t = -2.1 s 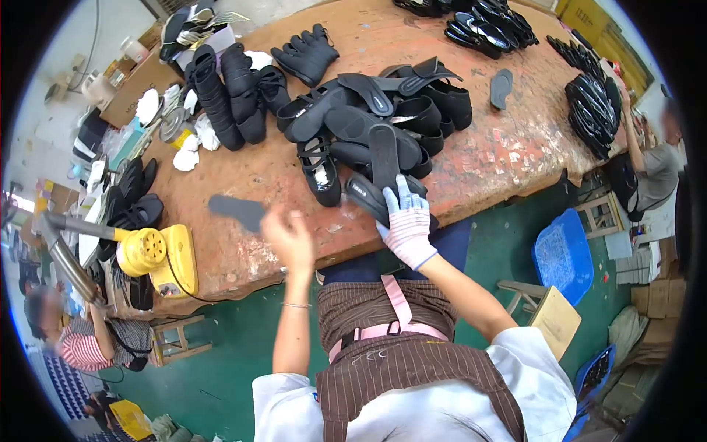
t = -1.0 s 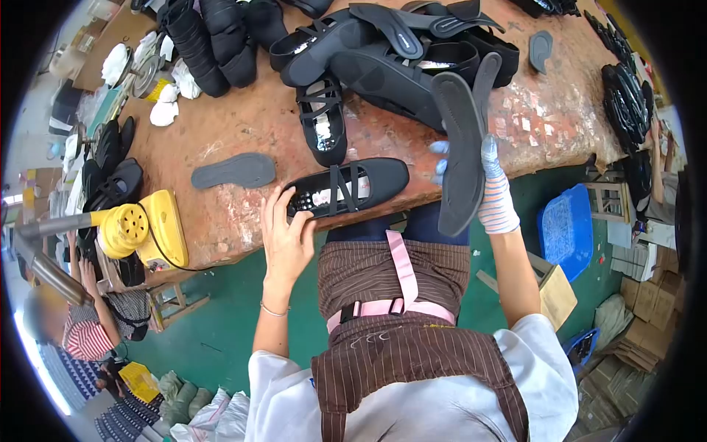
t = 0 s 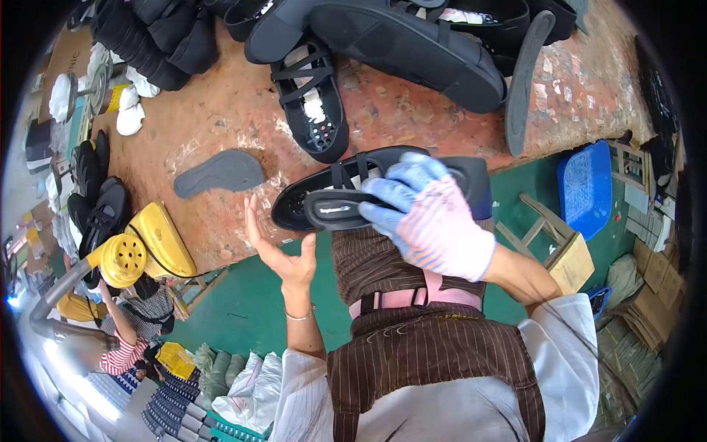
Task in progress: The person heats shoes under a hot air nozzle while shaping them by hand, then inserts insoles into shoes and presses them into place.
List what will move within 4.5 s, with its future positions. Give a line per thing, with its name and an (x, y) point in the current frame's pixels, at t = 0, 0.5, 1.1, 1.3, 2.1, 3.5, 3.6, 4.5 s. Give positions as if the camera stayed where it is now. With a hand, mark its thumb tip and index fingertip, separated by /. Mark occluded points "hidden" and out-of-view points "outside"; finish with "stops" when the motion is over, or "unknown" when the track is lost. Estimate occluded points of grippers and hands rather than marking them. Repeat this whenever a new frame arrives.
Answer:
black cross-strap shoe: (345, 177) (348, 183) (351, 186) (353, 182) (350, 194) (388, 160) (387, 162) (395, 153)
dark foam insole: (392, 201) (357, 191) (358, 190) (363, 188) (361, 195) (400, 236) (400, 234) (396, 208)
left hand: (315, 230)/(248, 206) (322, 235)/(251, 193) (321, 244)/(259, 189) (313, 251)/(271, 187) (341, 236)/(318, 224) (413, 167)/(391, 151) (416, 170)/(392, 154) (416, 217)/(364, 186)
right hand: (388, 226)/(373, 209) (338, 217)/(329, 201) (332, 225)/(316, 205) (317, 224)/(293, 216) (386, 170)/(394, 130) (412, 264)/(388, 224) (409, 259)/(387, 219) (401, 225)/(391, 192)

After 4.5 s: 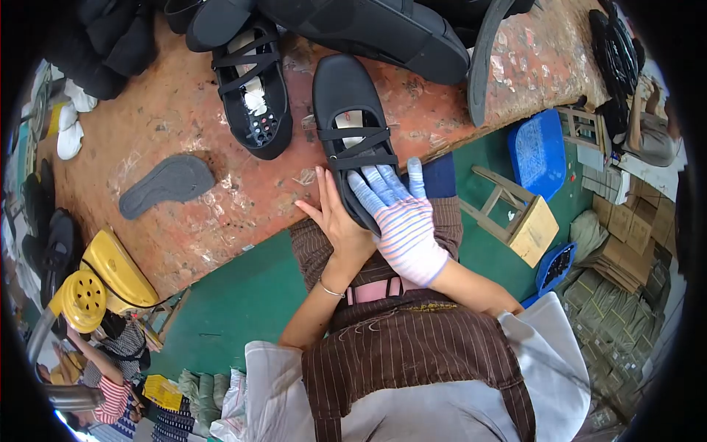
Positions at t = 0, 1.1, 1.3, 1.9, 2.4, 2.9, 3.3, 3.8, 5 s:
black cross-strap shoe: (353, 135) (349, 133) (350, 130) (348, 121) (348, 130) (343, 129) (344, 126) (335, 130) (154, 251)
dark foam insole: (362, 193) (357, 168) (358, 169) (355, 159) (358, 161) (358, 186) (360, 190) (361, 189) hidden
dark foam insole: (483, 57) (483, 57) (483, 57) (483, 57) (483, 57) (483, 57) (483, 57) (483, 57) (517, 102)
left hand: (382, 201)/(323, 175) (395, 206)/(330, 167) (395, 208)/(328, 168) (391, 197)/(325, 163) (392, 195)/(330, 161) (395, 197)/(329, 162) (393, 196)/(332, 161) (394, 189)/(330, 161) (200, 219)/(164, 224)
right hand: (369, 211)/(355, 176) (351, 159)/(338, 118) (354, 167)/(341, 128) (353, 172)/(342, 126) (389, 176)/(358, 129) (337, 124)/(332, 99) (335, 119)/(334, 106) (325, 112)/(331, 110) (521, 93)/(506, 82)

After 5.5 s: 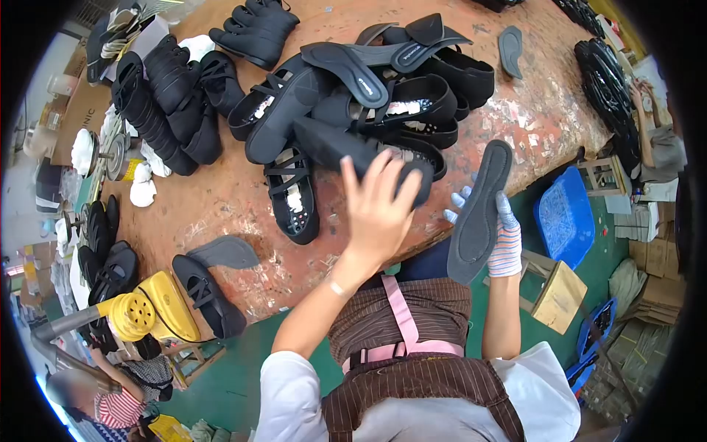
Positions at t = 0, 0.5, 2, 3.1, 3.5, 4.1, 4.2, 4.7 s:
black cross-strap shoe: (359, 158) (335, 256) (342, 253) (357, 225) (357, 223) (349, 213) (349, 217) (354, 215)
dark foam insole: (481, 212) (458, 208) (345, 258) (378, 286) (373, 267) (355, 245) (354, 245) (359, 241)
left hand: (407, 206)/(410, 177) (315, 296)/(293, 287) (313, 305)/(278, 265) (355, 259)/(337, 229) (343, 247)/(342, 228) (394, 273)/(339, 252) (391, 268)/(335, 250) (397, 267)/(340, 245)
right hand: (502, 195)/(476, 179) (479, 189)/(443, 182) (312, 291)/(292, 286) (394, 314)/(379, 291) (374, 273)/(358, 250) (352, 230)/(340, 206) (349, 239)/(339, 213) (351, 228)/(346, 204)

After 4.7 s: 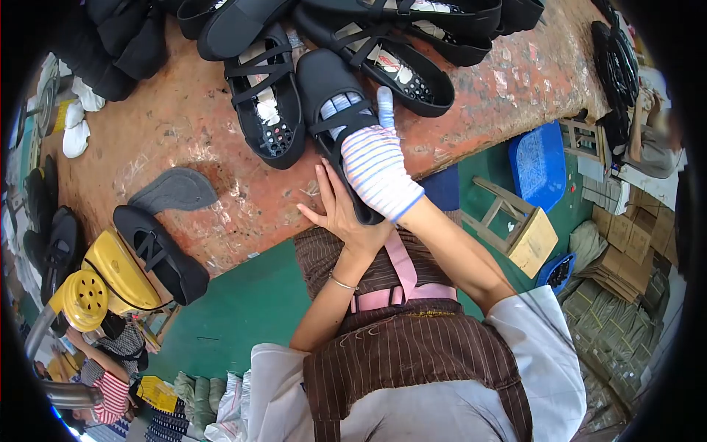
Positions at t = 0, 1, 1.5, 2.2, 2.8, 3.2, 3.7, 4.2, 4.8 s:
black cross-strap shoe: (340, 130) (343, 134) (342, 130) (343, 129) (109, 268) (151, 245) (158, 231) (144, 239) (144, 239)
black cross-strap shoe: (243, 24) (243, 24) (243, 24) (243, 24) (243, 24) (243, 24) (243, 24) outside (354, 174)
dark foam insole: (351, 164) (356, 166) (349, 157) (366, 190) hidden hidden hidden hidden hidden
dark foam insole: (175, 191) (175, 191) (175, 191) (175, 191) (175, 191) (184, 209) (297, 190) (422, 153) (473, 123)
left hand: (400, 199)/(328, 169) (396, 195)/(325, 169) (398, 196)/(330, 168) (394, 190)/(325, 166) (159, 295)/(155, 310) (194, 296)/(179, 304) (182, 275)/(169, 288) (199, 27)/(203, 40) (312, 258)/(306, 254)
right hand: (343, 146)/(335, 116) (387, 172)/(355, 134) (337, 130)/(334, 100) (330, 114)/(332, 101) (177, 196)/(151, 170) (189, 219)/(196, 199) (356, 216)/(317, 201) (461, 175)/(408, 127) (519, 113)/(456, 98)

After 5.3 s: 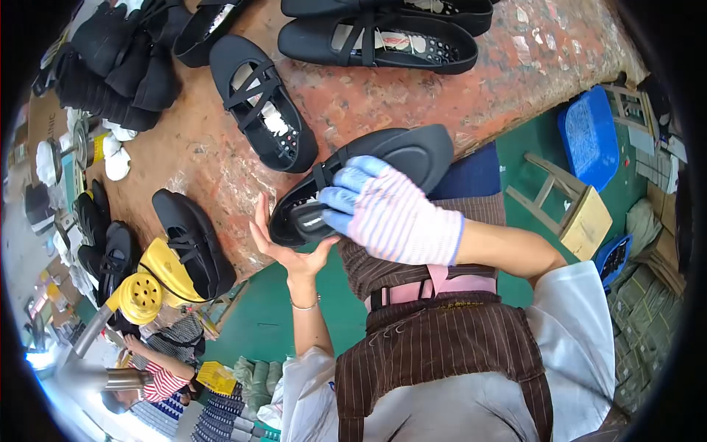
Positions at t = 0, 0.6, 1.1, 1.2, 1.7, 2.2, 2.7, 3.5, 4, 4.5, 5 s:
black cross-strap shoe: (337, 182) (338, 188) (341, 185) (342, 183) (350, 157) (358, 141) (357, 140) (361, 135) (359, 140) stops
dark foam insole: (376, 186) (359, 186) (364, 180) (362, 179) (361, 163) (388, 217) (368, 189) (380, 166) (380, 168) (376, 154) (378, 166)
left hand: (345, 237)/(246, 216) (346, 246)/(240, 225) (295, 233)/(285, 203) (292, 228)/(285, 210) (373, 217)/(332, 196) (335, 170)/(330, 121) (382, 223)/(319, 195) (417, 206)/(340, 181) (407, 196)/(337, 180) (414, 200)/(340, 179) (416, 206)/(340, 180)
right hand: (351, 228)/(337, 212) (326, 227)/(317, 207) (307, 241)/(293, 227) (313, 239)/(300, 220) (335, 121)/(343, 57) (404, 249)/(376, 205) (376, 200)/(355, 161) (354, 164)/(348, 132) (389, 184)/(350, 143) (359, 170)/(349, 135) (350, 148)/(345, 110)

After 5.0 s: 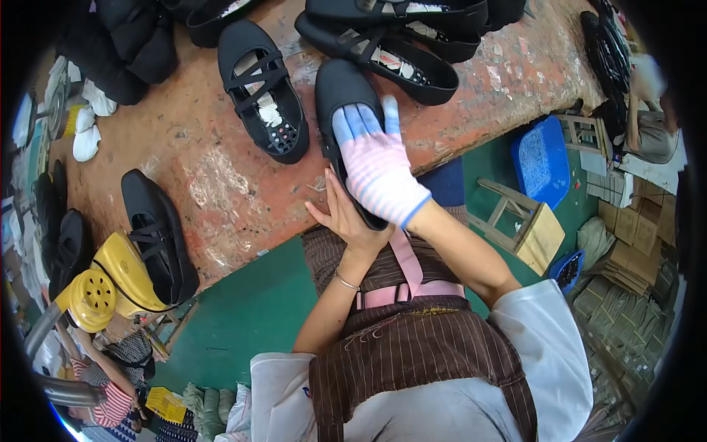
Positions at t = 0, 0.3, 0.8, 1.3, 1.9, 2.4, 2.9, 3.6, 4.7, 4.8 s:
black cross-strap shoe: (350, 141) (349, 138) (346, 133) (342, 133) (136, 236) stops
dark foam insole: (358, 171) (363, 187) (363, 192) hidden hidden hidden hidden hidden hidden hidden
bunch of dark insoles: hidden hidden outside outside outside (575, 8) (567, 64) (598, 86) (439, 134) (413, 163)
dark foam insole: hidden hidden hidden hidden hidden (586, 77) (593, 145) (595, 123) (567, 57) (567, 57)
left hand: (399, 205)/(329, 176) (400, 202)/(329, 174) (391, 195)/(330, 172) (373, 208)/(362, 202) (169, 274)/(160, 282) (271, 164)/(179, 113) (557, 65)/(578, 59) (637, 102)/(624, 93) (469, 133)/(455, 123) (439, 133)/(418, 131)
right hand: (342, 145)/(342, 110) (343, 140)/(342, 116) (334, 120)/(338, 113) outside outside (572, 41)/(571, 15) (608, 114)/(585, 84) (620, 131)/(615, 103) (490, 150)/(480, 102) (471, 169)/(461, 143)

